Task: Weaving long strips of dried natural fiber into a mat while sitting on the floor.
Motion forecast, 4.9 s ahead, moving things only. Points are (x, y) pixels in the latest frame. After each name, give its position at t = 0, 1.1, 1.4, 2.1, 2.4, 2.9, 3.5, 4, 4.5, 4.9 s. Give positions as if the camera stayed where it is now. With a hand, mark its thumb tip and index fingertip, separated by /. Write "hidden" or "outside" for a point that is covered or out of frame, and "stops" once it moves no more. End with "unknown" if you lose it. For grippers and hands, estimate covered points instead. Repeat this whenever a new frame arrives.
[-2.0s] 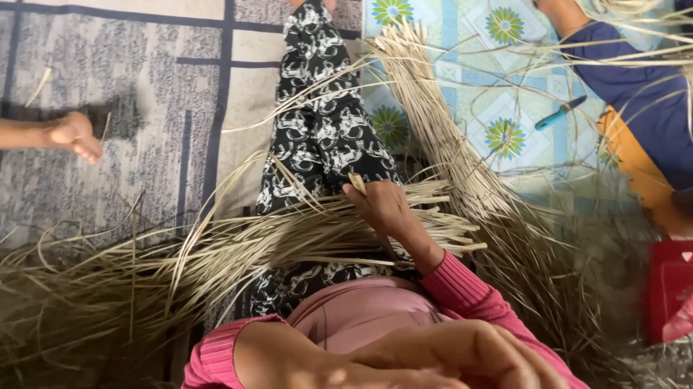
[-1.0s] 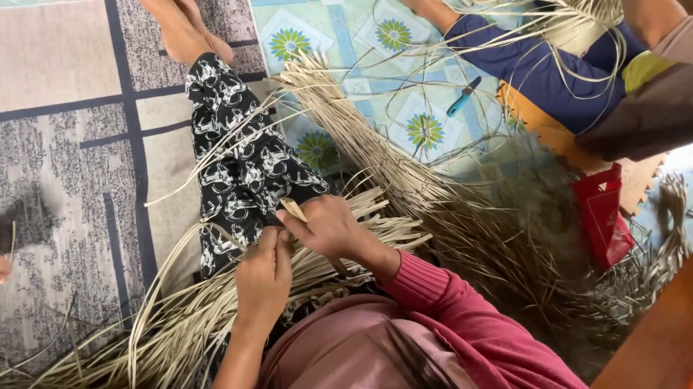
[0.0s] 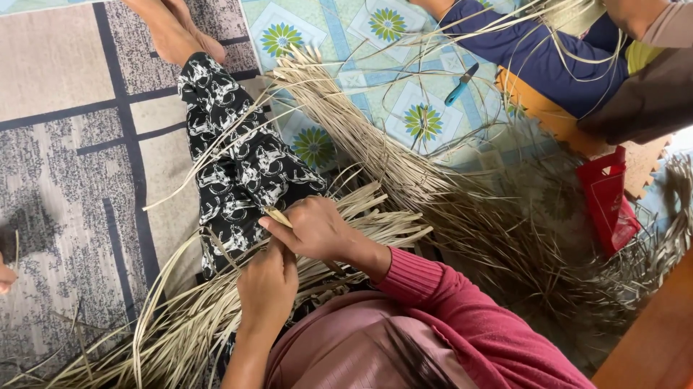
flat bamboo scraper: (299, 237) (376, 115) (309, 174) (282, 211) (336, 130) (397, 104) (259, 276) (272, 212) (293, 191) (304, 184)
small bunch of dried fiber strips: (204, 233) (301, 242) (272, 231) (244, 261) (291, 236) (301, 204) (235, 258) (267, 241) (271, 237) (275, 240)
left hand: (286, 254)/(286, 254) (266, 291)/(268, 299) (265, 253)/(270, 253) (282, 256)/(284, 258) (259, 287)/(264, 292) (229, 294)/(237, 293) (232, 264)/(249, 263) (254, 266)/(270, 274) (249, 280)/(262, 285) (251, 273)/(268, 282)
right hand: (265, 220)/(307, 240) (358, 97)/(375, 117) (299, 160)/(309, 167) (259, 207)/(284, 222) (317, 117)/(327, 129) (381, 73)/(392, 93) (229, 279)/(230, 258) (239, 208)/(261, 211) (263, 191)/(274, 180) (278, 179)/(293, 183)

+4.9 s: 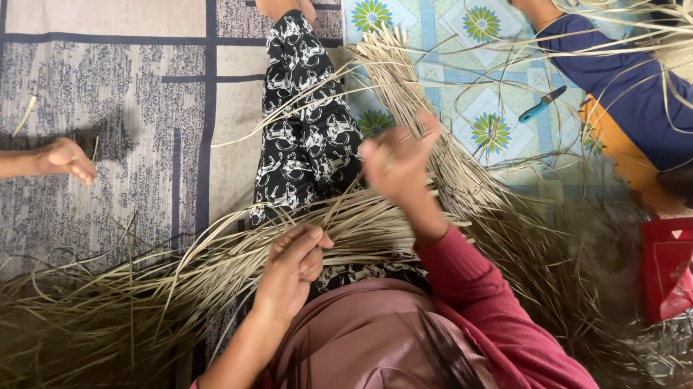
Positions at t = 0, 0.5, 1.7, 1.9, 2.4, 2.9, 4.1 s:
flat bamboo scraper: (388, 162) (356, 249) (484, 136) (503, 133) (364, 243) (410, 148) (441, 177)
small bunch of dried fiber strips: (334, 210) (318, 219) (279, 258) (265, 186) (331, 219) (350, 208) (188, 197)
left hand: (314, 231)/(328, 244) (319, 226)/(332, 233) (268, 243)/(281, 253) (230, 239)/(241, 239) (321, 231)/(331, 223) (321, 244)/(332, 248) (273, 223)/(283, 226)
right hand: (365, 151)/(377, 159) (333, 217)/(317, 199) (492, 99)/(493, 117) (522, 101)/(504, 119) (331, 229)/(320, 218) (396, 131)/(392, 143) (468, 121)/(441, 153)

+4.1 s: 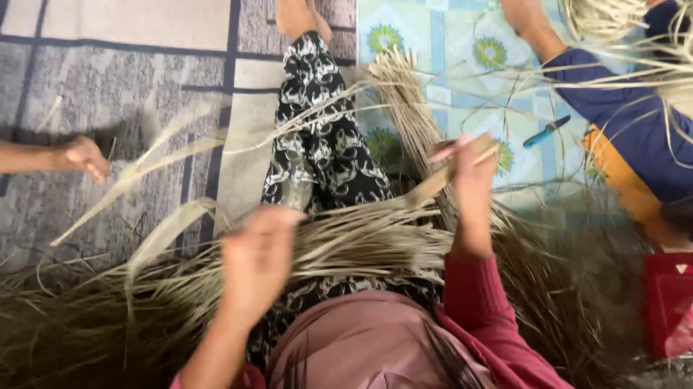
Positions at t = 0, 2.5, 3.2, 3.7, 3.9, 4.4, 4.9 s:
flat bamboo scraper: (449, 175) (449, 140) (357, 200) (402, 187) (394, 172) (363, 176) (337, 179)
small bunch of dried fiber strips: (195, 184) (208, 204) (295, 209) (303, 205) hidden hidden hidden
few long pale fiber strips: (319, 110) (319, 110) (319, 110) (319, 110) (319, 110) (315, 75) (364, 194)
right hand: (480, 119)/(451, 150) (421, 146)/(413, 146) (358, 195)/(354, 184) (399, 195)/(402, 190) (382, 180)/(377, 172) (360, 148)/(318, 155) (308, 178)/(330, 183)

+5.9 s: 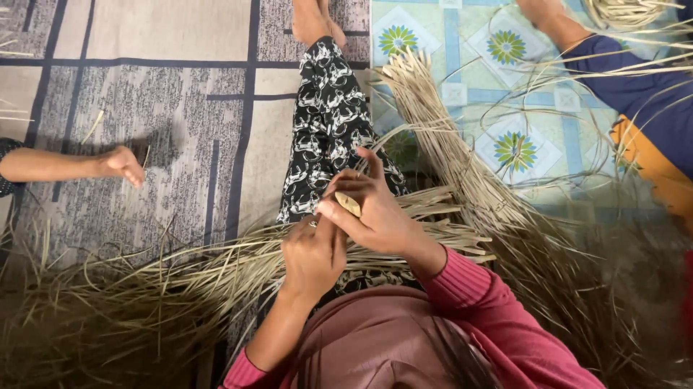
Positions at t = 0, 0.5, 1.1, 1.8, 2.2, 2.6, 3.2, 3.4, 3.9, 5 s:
flat bamboo scraper: (349, 204) (395, 138) (374, 148) (374, 154) (350, 156) (383, 135) (395, 160) (369, 202) (409, 146) (394, 201)
few long pale fiber strips: (330, 205) (364, 213) (353, 158) (361, 164) (345, 201) (357, 193) (337, 149) (343, 194) (378, 185) (367, 205)
left hand: (336, 226)/(333, 220) (343, 267)/(346, 274) (354, 170)/(355, 170) (364, 178)/(362, 180) (344, 196)/(344, 215) (350, 233)/(331, 263) (305, 166)/(319, 190) (330, 181)/(336, 199) (355, 208)/(362, 224) (357, 204)/(358, 218)
right hand: (321, 210)/(319, 214) (371, 138)/(386, 141) (348, 145)/(349, 155) (352, 146)/(368, 170) (327, 153)/(345, 173) (362, 112)/(369, 138) (385, 127)/(401, 99) (344, 200)/(329, 174) (397, 124)/(404, 125) (368, 185)/(367, 192)

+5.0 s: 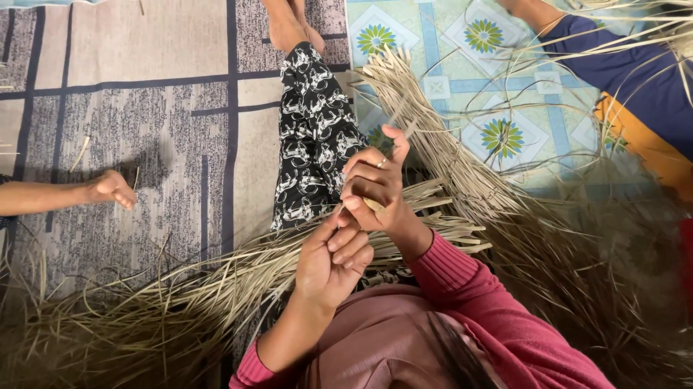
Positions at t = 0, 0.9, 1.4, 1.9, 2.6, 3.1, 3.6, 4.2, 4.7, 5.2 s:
flat bamboo scraper: (372, 204) (388, 170) (398, 153) (426, 138) (347, 227) (322, 232) (325, 222) (306, 215) (365, 154) (329, 196)
few long pale fiber strips: (344, 211) (338, 171) (364, 188) (309, 118) (304, 112) (293, 142) (325, 173) (347, 181) (324, 199) (313, 196)
left hand: (339, 210)/(340, 224) (314, 192)/(321, 209) (343, 207)/(349, 229) (263, 193)/(281, 204) (286, 177)/(301, 181) (278, 192)/(291, 193) (295, 213)/(304, 228) (302, 221)/(310, 241) (274, 275)/(284, 287) (247, 225)/(218, 209)
right hand: (344, 191)/(346, 197) (383, 139)/(400, 112) (378, 141)/(378, 144) (422, 112)/(423, 98) (328, 189)/(313, 212) (319, 216)/(310, 231) (326, 223)/(303, 213) (311, 227)/(312, 224) (361, 159)/(356, 152) (325, 189)/(314, 182)

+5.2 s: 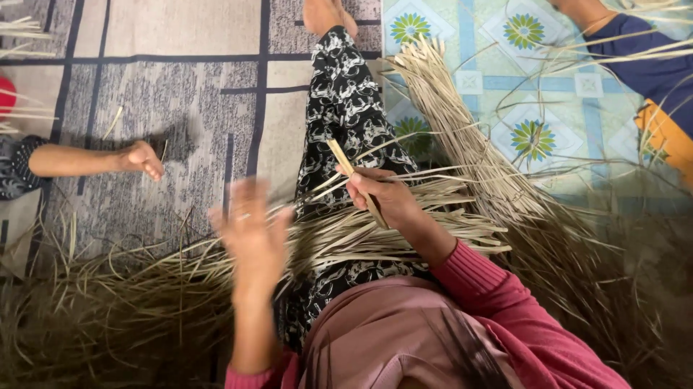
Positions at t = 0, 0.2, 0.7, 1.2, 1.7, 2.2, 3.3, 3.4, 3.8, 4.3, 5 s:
flat bamboo scraper: (357, 184) (359, 188) (365, 193) (353, 197) (333, 194) (343, 180) (344, 199) (346, 198) (336, 210) (325, 201) (413, 130)
few long pale fiber strips: (341, 182) (352, 173) (363, 165) (361, 176) (354, 189) (350, 182) (338, 163) (340, 157) (337, 167) (346, 189) (351, 168)
left hand: (275, 205)/(249, 186) (337, 195)/(334, 182) (341, 193)/(350, 200) (340, 199)/(341, 202) (334, 208)/(335, 211) (323, 220)/(333, 227) (309, 199)/(326, 210) (311, 199)/(325, 207) (316, 197)/(329, 209) (324, 211)/(328, 218) (308, 226)/(313, 235)
right hand: (354, 176)/(343, 168) (355, 180)/(345, 173) (361, 189)/(350, 171) (347, 197)/(337, 191) (335, 205)/(332, 204) (349, 194)/(344, 176) (342, 196)/(331, 195) (342, 195)/(331, 193) (332, 215)/(321, 195) (329, 207)/(323, 208) (404, 129)/(397, 129)

